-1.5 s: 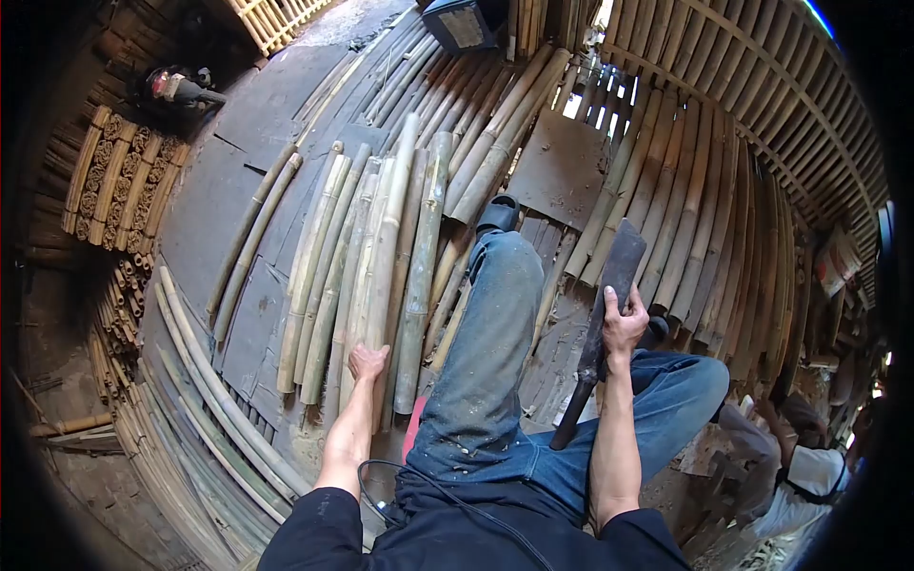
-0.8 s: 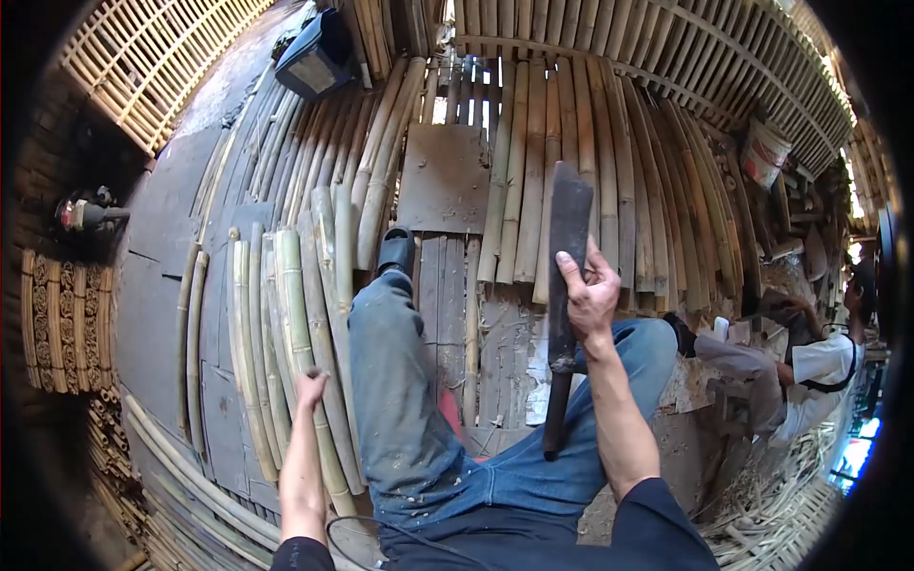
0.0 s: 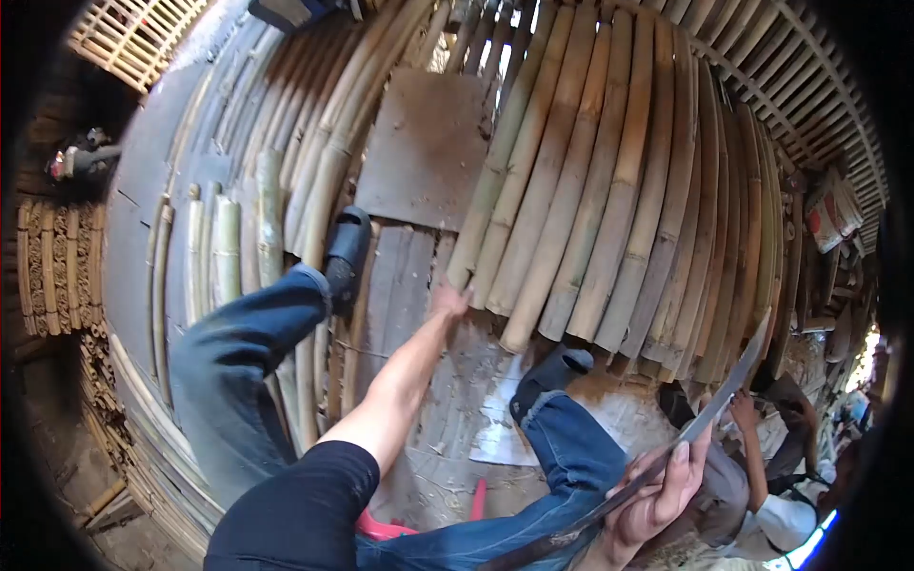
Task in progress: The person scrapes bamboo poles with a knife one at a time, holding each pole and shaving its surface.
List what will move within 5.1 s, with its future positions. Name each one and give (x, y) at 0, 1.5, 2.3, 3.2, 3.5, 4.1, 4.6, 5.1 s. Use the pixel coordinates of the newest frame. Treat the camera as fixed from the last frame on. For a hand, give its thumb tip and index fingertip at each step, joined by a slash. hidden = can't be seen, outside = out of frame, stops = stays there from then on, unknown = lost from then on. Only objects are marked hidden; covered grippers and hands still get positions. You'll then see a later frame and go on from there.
large dark-bladed knife: (671, 450) outside outside (353, 562) (382, 536) (364, 566) outside outside
pale green bamboo pole: (498, 154) (316, 490) (406, 534) (401, 529) (358, 502) (405, 521) (379, 512) (383, 509)
left hand: (474, 285)/(440, 265) (220, 561)/(216, 531) (211, 523)/(209, 498) (241, 527)/(220, 505) (238, 531)/(218, 503) (235, 524)/(219, 491) (221, 506)/(204, 494) (222, 506)/(205, 495)
right hand: (683, 443)/(699, 399) outside/(637, 566) unknown

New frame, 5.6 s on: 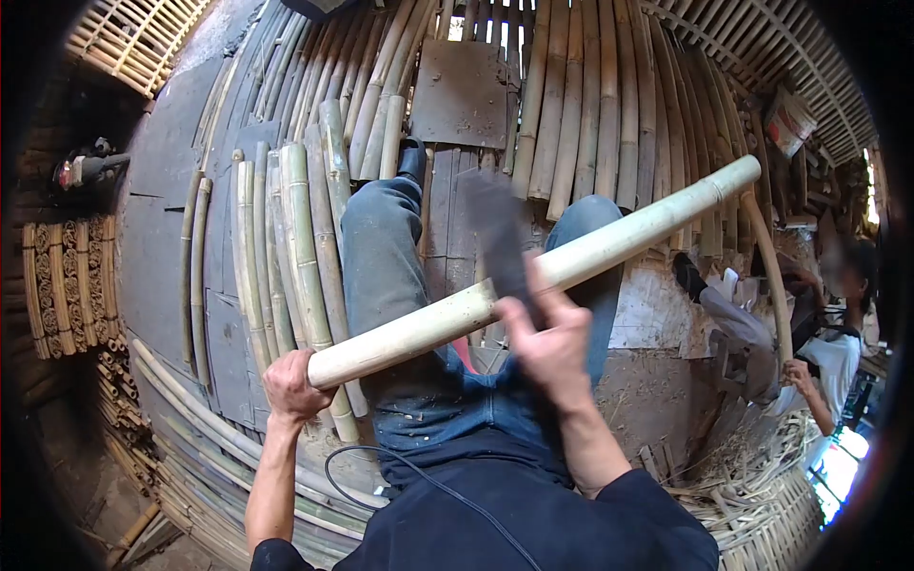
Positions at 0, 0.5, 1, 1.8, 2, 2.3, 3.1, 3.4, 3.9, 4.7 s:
large dark-bladed knife: (511, 285) (447, 330) (561, 278) (471, 314) (563, 278) (615, 297) (583, 290) (484, 301) (431, 335) (613, 281)
pale green bamboo pole: (540, 276) (551, 293) (552, 285) (559, 281) (553, 281) (540, 276) stops
left hand: (336, 370)/(315, 355) (336, 369)/(324, 356) (357, 371)/(327, 352) (360, 380)/(332, 359) (351, 395)/(329, 367) (336, 386)/(314, 365) (340, 382)/(319, 362) stops
right hand: (509, 304)/(532, 252) (453, 350)/(468, 291) (544, 298)/(574, 250) (473, 335)/(491, 284) (552, 297)/(573, 264) (603, 293)/(635, 256) (565, 291)/(604, 245) (486, 331)/(504, 273) (443, 361)/(449, 303) (596, 271)/(637, 233)

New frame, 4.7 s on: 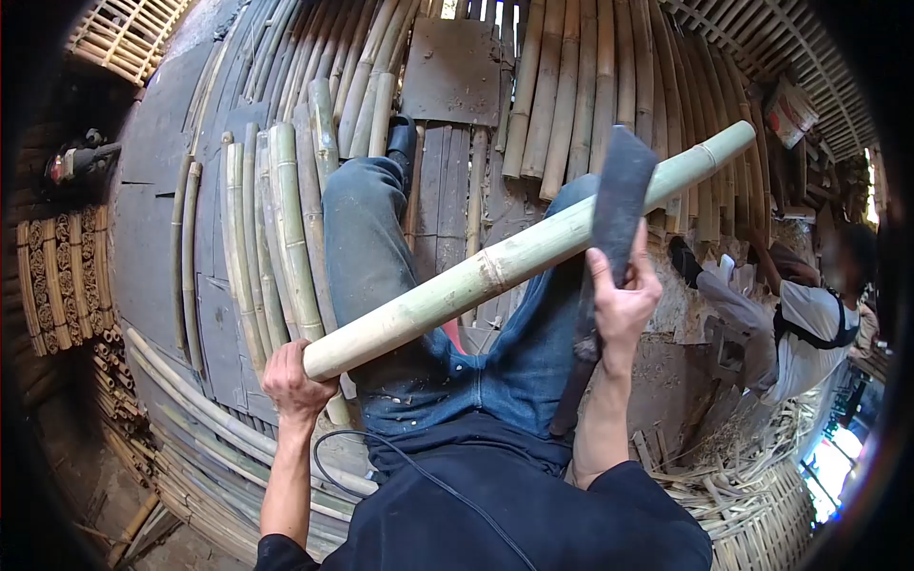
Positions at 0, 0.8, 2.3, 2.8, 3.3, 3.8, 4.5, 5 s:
large dark-bladed knife: (607, 260) (545, 264) (473, 287) (581, 273) (592, 270) (563, 260) (562, 262) (599, 262)
left hand: (326, 357)/(308, 345) (322, 358)/(308, 346) (332, 377)/(311, 350) (316, 339)/(298, 300) (318, 331)/(308, 307) (326, 332)/(315, 307) stops
right hand: (589, 249)/(633, 210) (525, 284)/(564, 231) (470, 320)/(492, 261) (567, 275)/(585, 257) (578, 261)/(621, 216) (545, 265)/(585, 212) (542, 263)/(581, 211) (573, 258)/(612, 207)

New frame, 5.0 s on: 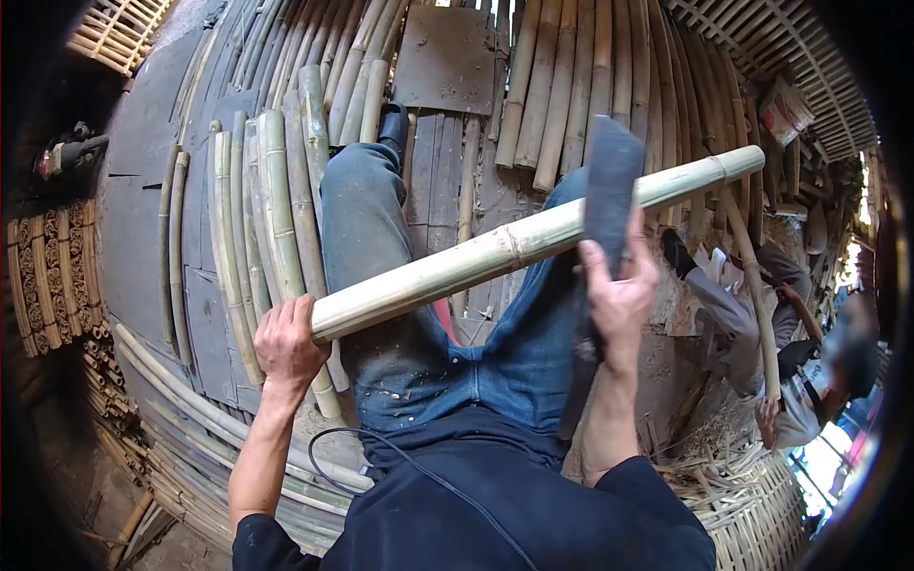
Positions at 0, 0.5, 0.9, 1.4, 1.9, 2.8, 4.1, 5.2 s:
large dark-bladed knife: (601, 254) (597, 258) (558, 254) (563, 260) (528, 261) (577, 262) (461, 306) (556, 282)
pale green bamboo pole: (540, 236) (545, 235) (542, 231) (547, 227) (553, 227) (546, 234) (553, 245) (549, 253)
right hand: (576, 250)/(615, 199) (572, 254)/(612, 206) (539, 259)/(577, 206) (550, 265)/(595, 210) (515, 284)/(553, 217) (558, 266)/(599, 213) (476, 323)/(495, 257) (545, 294)/(583, 232)

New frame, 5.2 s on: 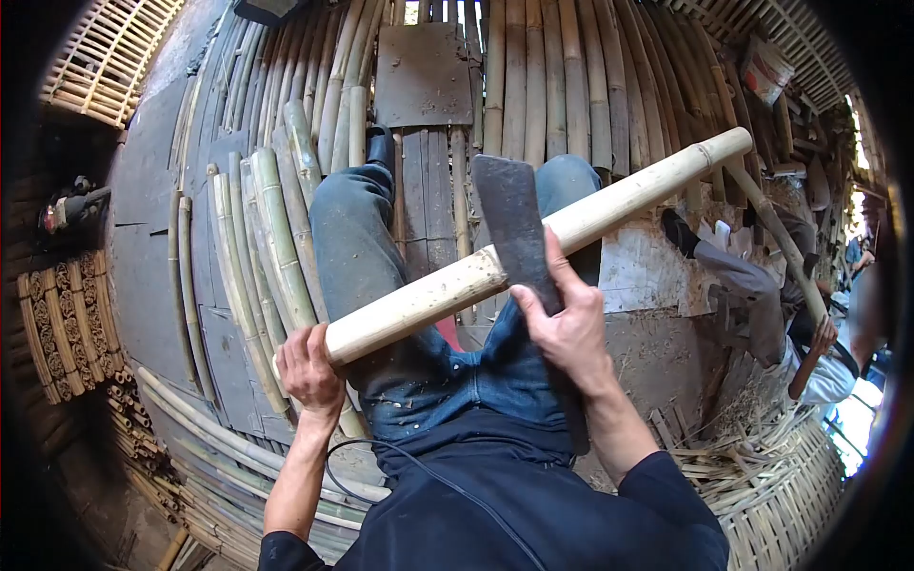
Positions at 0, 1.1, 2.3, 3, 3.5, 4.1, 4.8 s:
large dark-bladed knife: (531, 274) (484, 296) (498, 266) (463, 285) (517, 268) (473, 284) (570, 269)
right hand: (523, 288)/(551, 221) (481, 320)/(502, 254) (495, 281)/(523, 216) (473, 306)/(484, 240) (510, 283)/(540, 216) (475, 307)/(489, 241) (549, 274)/(585, 215)

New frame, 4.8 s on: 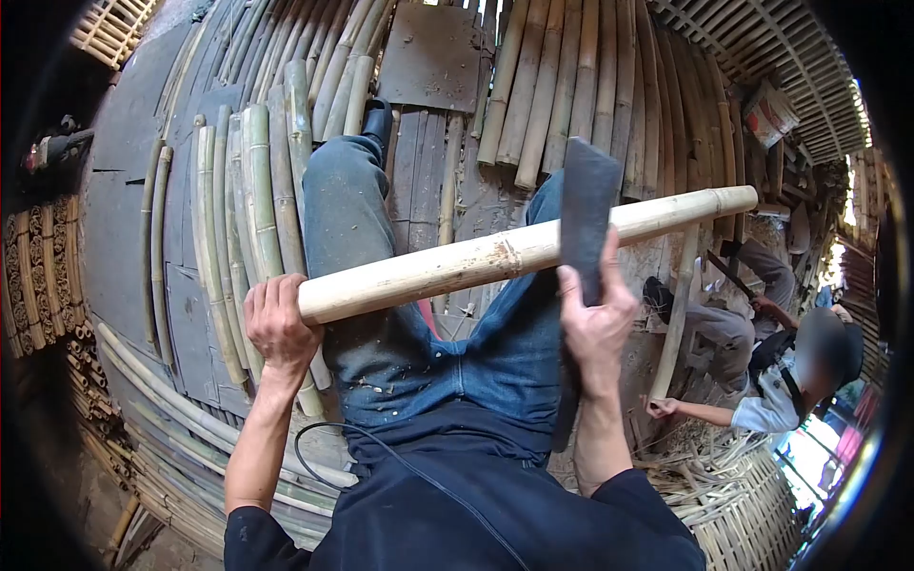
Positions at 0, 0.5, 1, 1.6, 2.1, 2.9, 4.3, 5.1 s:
large dark-bladed knife: (578, 271) (582, 269) (564, 276) (534, 288) (527, 285) (597, 284) (554, 272) (593, 272)
left hand: (300, 298)/(300, 281) (304, 302)/(300, 283) (303, 300)/(300, 281) (303, 304)/(300, 288) (305, 304)/(302, 287) (309, 315)/(300, 278) (312, 327)/(302, 283) (316, 306)/(313, 278)
right hand: (556, 273)/(601, 221) (560, 263)/(603, 216) (543, 284)/(580, 225) (532, 302)/(565, 238) (523, 299)/(548, 236) (582, 282)/(626, 236) (537, 283)/(577, 224) (578, 256)/(618, 214)

